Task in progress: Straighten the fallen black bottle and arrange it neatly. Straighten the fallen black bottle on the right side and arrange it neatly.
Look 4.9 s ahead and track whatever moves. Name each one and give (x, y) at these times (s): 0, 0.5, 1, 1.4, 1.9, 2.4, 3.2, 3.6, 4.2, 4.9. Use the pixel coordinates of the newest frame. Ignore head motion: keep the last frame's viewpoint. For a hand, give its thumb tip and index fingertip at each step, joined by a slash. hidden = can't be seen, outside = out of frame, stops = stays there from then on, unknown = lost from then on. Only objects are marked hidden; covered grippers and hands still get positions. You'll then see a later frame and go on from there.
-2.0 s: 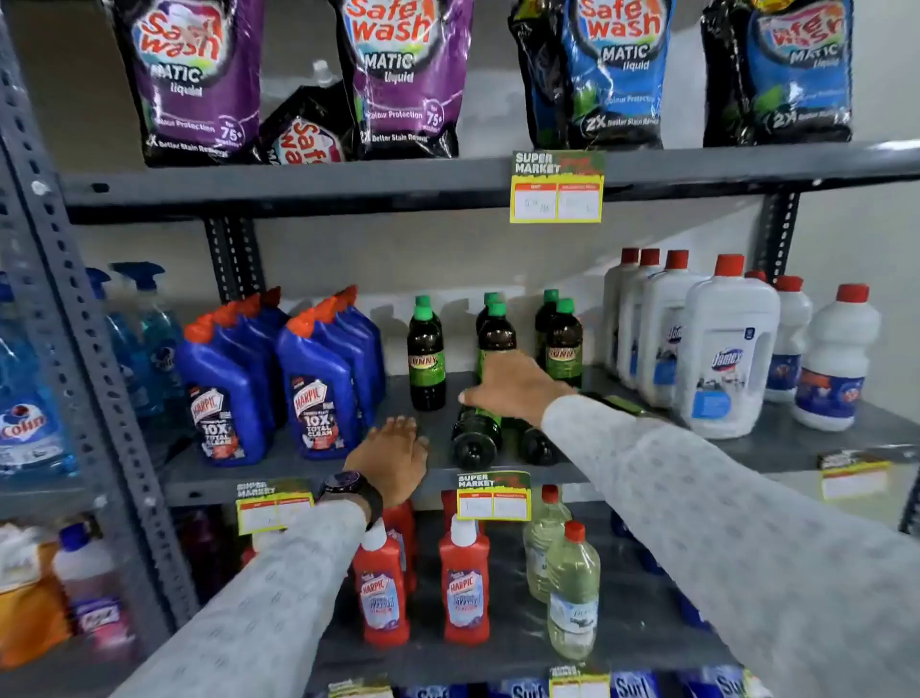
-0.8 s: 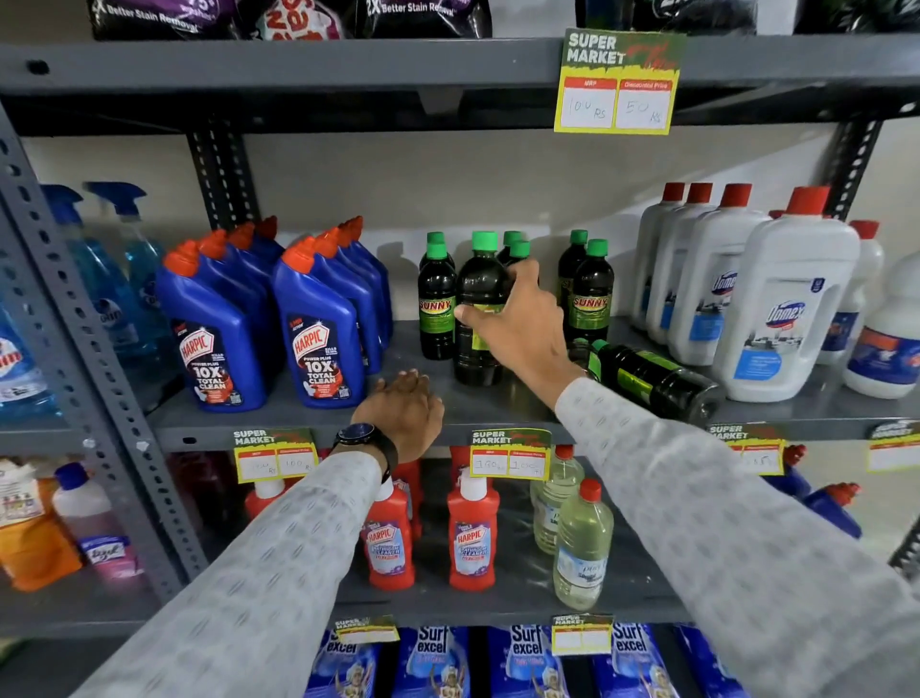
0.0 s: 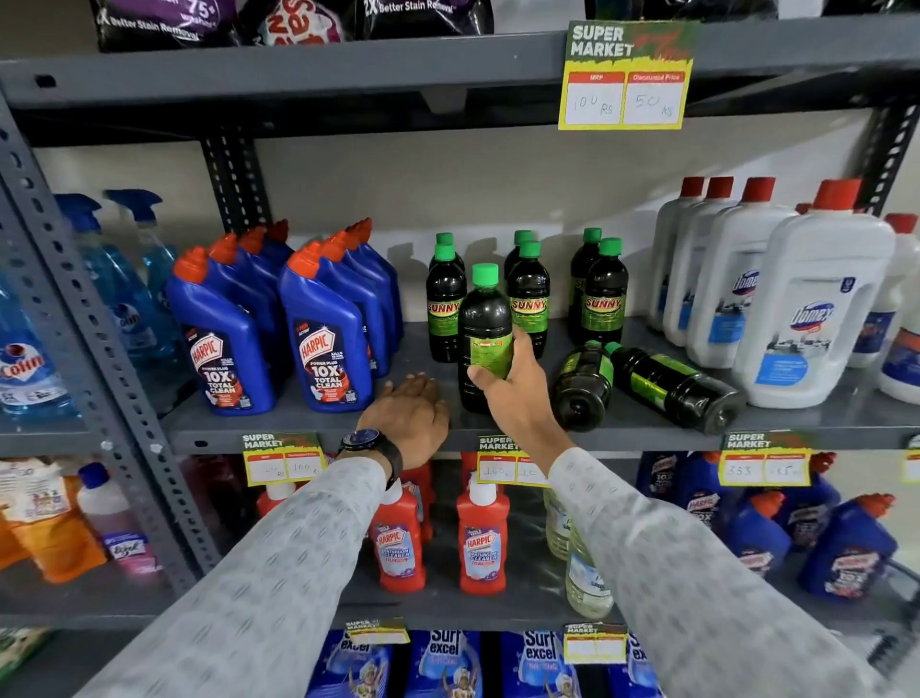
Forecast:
black Sunny bottle with green cap: (582, 386) (582, 386) (582, 386) (582, 386) (582, 386) (585, 400) (559, 334) stops
right hand: (472, 372)/(499, 327) (475, 372)/(495, 327) (470, 376)/(497, 324) (449, 380)/(501, 338) (542, 316)/(559, 318) (553, 373)/(578, 375) (544, 367)/(582, 329) (542, 364)/(578, 325) (551, 366)/(584, 322) (544, 377)/(583, 329)

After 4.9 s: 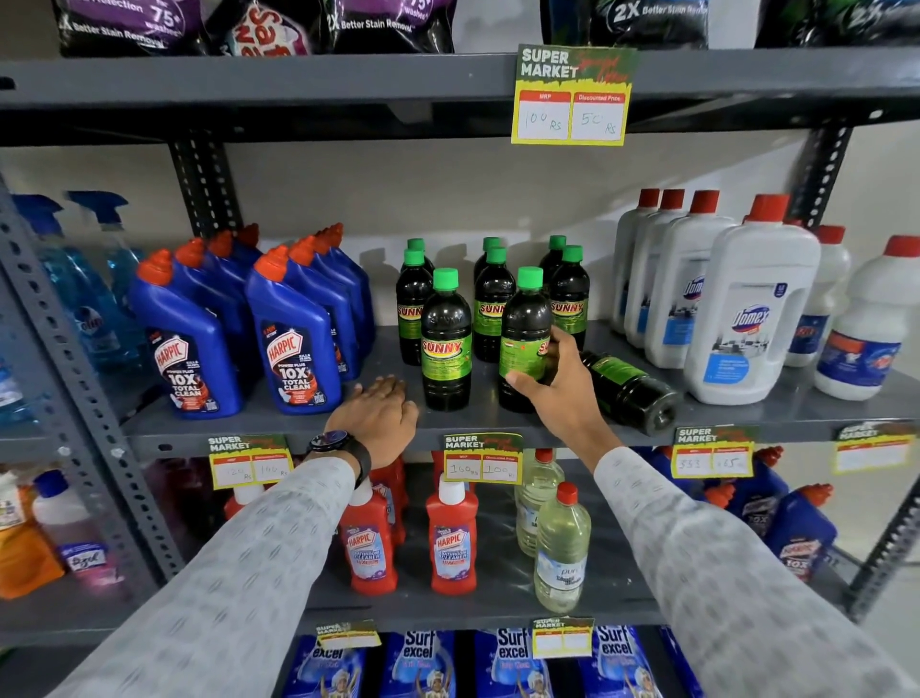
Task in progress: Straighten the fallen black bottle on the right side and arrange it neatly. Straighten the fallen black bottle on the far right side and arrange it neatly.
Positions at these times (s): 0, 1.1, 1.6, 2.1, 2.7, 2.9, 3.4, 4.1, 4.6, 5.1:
black Sunny bottle with green cap: (627, 391) (627, 391) (621, 394) (612, 319) (606, 340) stops
left hand: (408, 400)/(399, 378) (407, 401)/(400, 379) (407, 401)/(398, 381) (408, 400)/(398, 381) (408, 400)/(399, 378) (408, 401)/(398, 378) (408, 401)/(399, 379) (407, 401)/(399, 379) (409, 396)/(400, 367) (463, 390)/(440, 347)
right hand: (508, 377)/(545, 332) (551, 309)/(574, 287) (584, 384)/(624, 354) (581, 326)/(627, 313) (584, 354)/(623, 328) (593, 377)/(614, 342) (595, 376)/(612, 341) (581, 375)/(625, 340) (594, 371)/(637, 352) (508, 391)/(547, 352)

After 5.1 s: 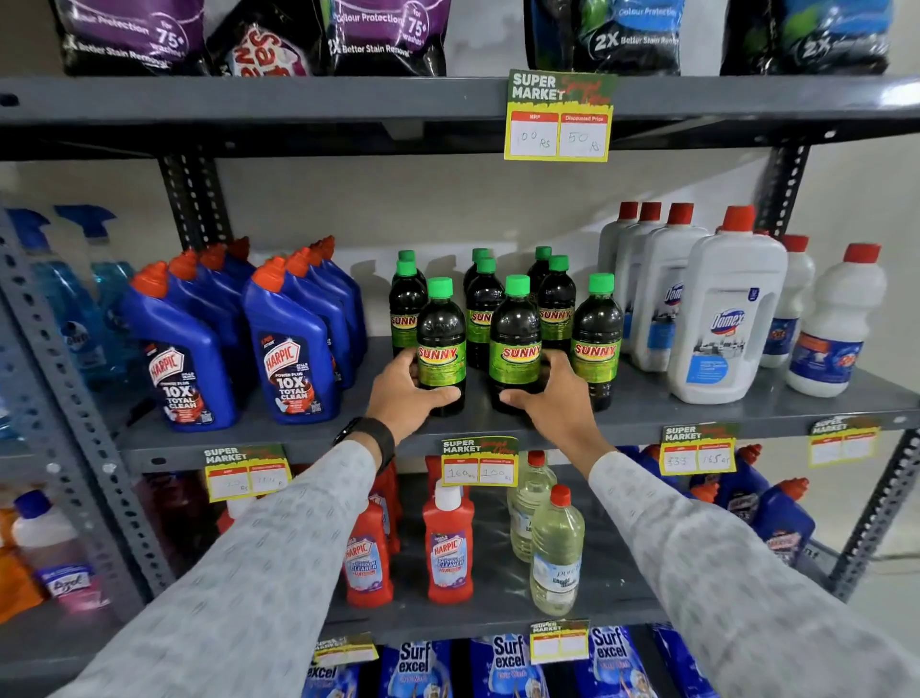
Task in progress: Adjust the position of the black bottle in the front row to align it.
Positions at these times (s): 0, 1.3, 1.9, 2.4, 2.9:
black Sunny bottle with green cap: (441, 347) (401, 350) stops
black Sunny bottle with green cap: (515, 344) (491, 349) stops
left hand: (459, 395)/(436, 354) (399, 391)/(365, 362) (396, 427)/(374, 424) stops
right hand: (502, 396)/(538, 357) (494, 393)/(526, 351) (585, 382)/(629, 348) (567, 387)/(601, 358) (558, 398)/(616, 344)

